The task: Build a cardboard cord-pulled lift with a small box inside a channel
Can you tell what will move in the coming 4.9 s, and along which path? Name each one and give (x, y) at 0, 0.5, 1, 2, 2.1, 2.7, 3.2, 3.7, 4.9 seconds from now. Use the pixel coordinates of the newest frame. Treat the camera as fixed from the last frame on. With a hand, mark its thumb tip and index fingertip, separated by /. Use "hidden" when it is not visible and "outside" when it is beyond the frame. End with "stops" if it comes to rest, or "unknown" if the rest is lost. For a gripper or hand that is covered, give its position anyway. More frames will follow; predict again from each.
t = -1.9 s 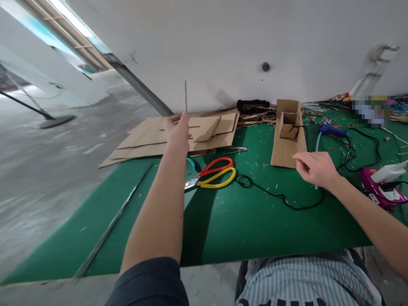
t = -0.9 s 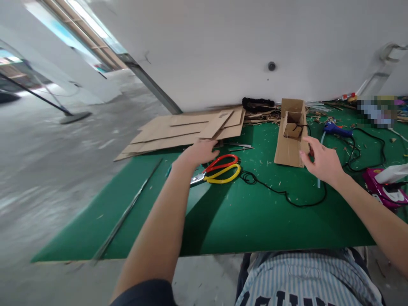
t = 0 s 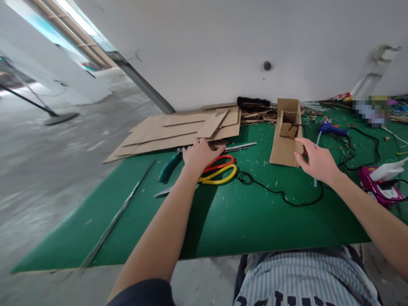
square cardboard piece with hole: hidden (230, 146) (249, 149) (303, 133) (301, 133) (292, 136) (242, 90) (250, 102) (203, 118)
black cord: (283, 195) (283, 195) (283, 195) (283, 195) (283, 195) (283, 195) (248, 178) (281, 159) (283, 108)
right hand: (297, 153)/(295, 140) (298, 152)/(295, 140) (295, 158)/(288, 151) (305, 143)/(310, 132) (304, 144)/(309, 133) (302, 146)/(308, 132) (260, 183)/(259, 176) (271, 141)/(277, 143) unknown

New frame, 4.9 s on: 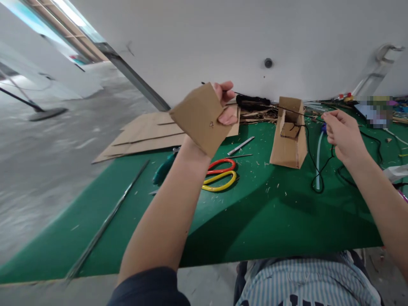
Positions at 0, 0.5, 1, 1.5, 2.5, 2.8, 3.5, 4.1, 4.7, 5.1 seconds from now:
square cardboard piece with hole: (202, 118) (256, 151) (219, 131) (238, 149) (267, 165) (273, 173) (245, 158) (255, 166) (250, 164) (240, 140)
black cord: (287, 109) (295, 138) (281, 127) (285, 149) (295, 140) (296, 139) (297, 130) (289, 150) (291, 147) (312, 156)
left hand: (220, 85)/(233, 87) (288, 125)/(295, 133) (243, 99)/(254, 97) (275, 116)/(280, 125) (296, 133)/(289, 145) (298, 142)/(296, 143) (270, 135)/(268, 139) (284, 141)/(281, 144) (281, 138)/(279, 142) (251, 103)/(257, 129)

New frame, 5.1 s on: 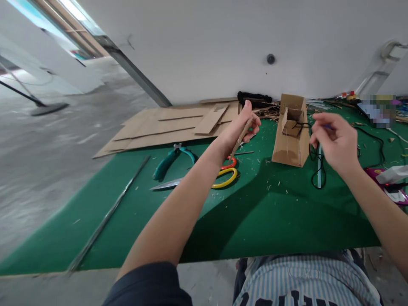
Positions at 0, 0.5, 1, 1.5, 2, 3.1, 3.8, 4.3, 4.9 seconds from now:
square cardboard piece with hole: (242, 136) (254, 143) (255, 134) (265, 132) (280, 141) (282, 142) (290, 139) (293, 124) (320, 117)
black cord: (315, 153) (329, 159) (310, 133) (309, 132) (289, 147) (291, 149) (314, 181) (315, 181) (307, 126)
left hand: (253, 99)/(259, 125) (264, 109)/(270, 133) (252, 114)/(269, 129) (260, 108)/(282, 119) (277, 123)/(299, 124) (279, 127)/(293, 122) (273, 111)/(304, 128) (291, 132)/(290, 128) (297, 124)/(297, 114)
right hand: (314, 125)/(312, 119) (355, 102)/(349, 100) (312, 136)/(304, 128) (310, 136)/(308, 136) (296, 148)/(289, 150) (294, 152)/(291, 152) (296, 147)/(288, 144) (300, 146)/(292, 131) (322, 126)/(316, 122)

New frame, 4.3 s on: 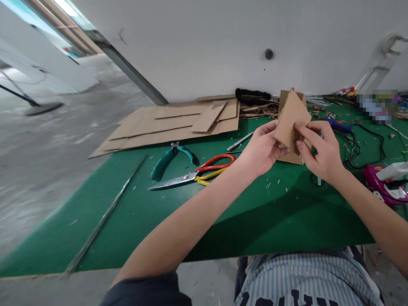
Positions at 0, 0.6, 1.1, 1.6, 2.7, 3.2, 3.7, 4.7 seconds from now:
square cardboard piece with hole: (292, 121) (320, 114) (337, 106) (316, 115) (315, 115) (303, 121) (287, 149) (290, 155)
black cord: (315, 178) (306, 122) (227, 109) hidden (280, 118) (267, 143) (261, 185) (261, 185)
left hand: (290, 129)/(289, 125) (296, 121)/(297, 110) (111, 48)/(106, 81) unknown
right hand: (300, 143)/(291, 128) (323, 123)/(316, 119) (342, 108)/(335, 106) (320, 122)/(313, 120) (319, 123)/(312, 122) (311, 126)/(318, 111) (298, 149)/(297, 145) (299, 156)/(295, 152)

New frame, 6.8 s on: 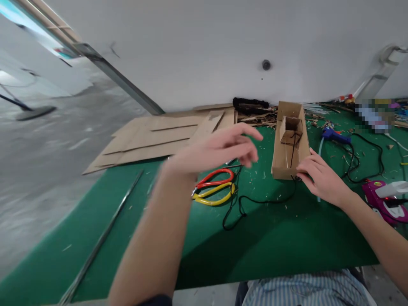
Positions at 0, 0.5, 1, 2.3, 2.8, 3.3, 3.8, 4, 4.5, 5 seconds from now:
square cardboard piece with hole: (288, 173) (294, 176) (308, 171) (315, 152) (327, 140) (321, 142) (322, 141) (320, 143) (297, 131) (286, 136)
cardboard channel with small box: (291, 139) (291, 139) (253, 147) hidden (275, 171) (275, 173) (275, 173) (276, 174) (277, 189) (272, 190)
red and yellow scissors: (207, 189) (207, 189) (207, 189) (207, 189) (207, 189) (195, 192) (188, 187) stops
left hand: (255, 145)/(256, 140) (275, 149)/(277, 145) (270, 169)/(265, 158) unknown
right hand: (299, 174)/(297, 176) (306, 174)/(307, 176) (317, 158)/(309, 157) (314, 156)/(312, 146) (328, 146)/(323, 139) (320, 148)/(317, 141) (321, 145)/(320, 139) (318, 146)/(317, 140) (299, 133)/(298, 129) (291, 140)/(291, 135)

